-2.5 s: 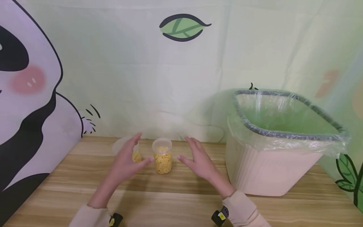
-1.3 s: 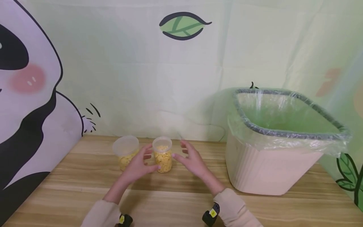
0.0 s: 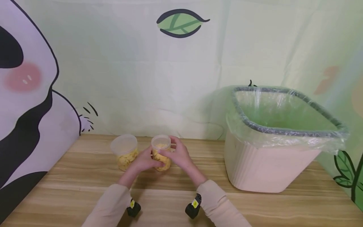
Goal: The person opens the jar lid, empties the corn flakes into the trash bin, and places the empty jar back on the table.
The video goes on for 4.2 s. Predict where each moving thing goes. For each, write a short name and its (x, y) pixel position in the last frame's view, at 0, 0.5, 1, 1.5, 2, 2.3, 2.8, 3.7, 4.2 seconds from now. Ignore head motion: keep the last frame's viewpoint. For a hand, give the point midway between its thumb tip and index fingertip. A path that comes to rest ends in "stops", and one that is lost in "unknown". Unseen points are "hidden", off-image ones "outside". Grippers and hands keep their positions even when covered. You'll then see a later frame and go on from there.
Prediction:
translucent round jar lid: (161, 141) (162, 141) (165, 139) (169, 140) (170, 141) (172, 142) (175, 142) (177, 143) (178, 144)
right hand: (163, 140) (163, 141) (166, 140) (169, 140) (170, 141) (171, 141) stops

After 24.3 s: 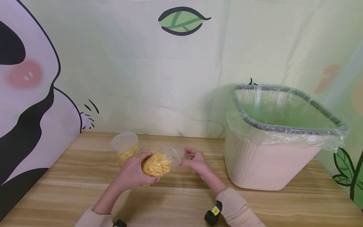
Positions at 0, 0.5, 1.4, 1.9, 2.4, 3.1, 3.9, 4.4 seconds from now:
clear plastic jar of corn flakes: (161, 163) (161, 163) (161, 162) (161, 162) (162, 162) (164, 161) (167, 155) (171, 149)
translucent round jar lid: (183, 156) (181, 160) (179, 163) stops
right hand: (180, 152) (179, 155) (177, 159) (177, 159) (178, 159) (184, 157) (199, 157) (225, 160)

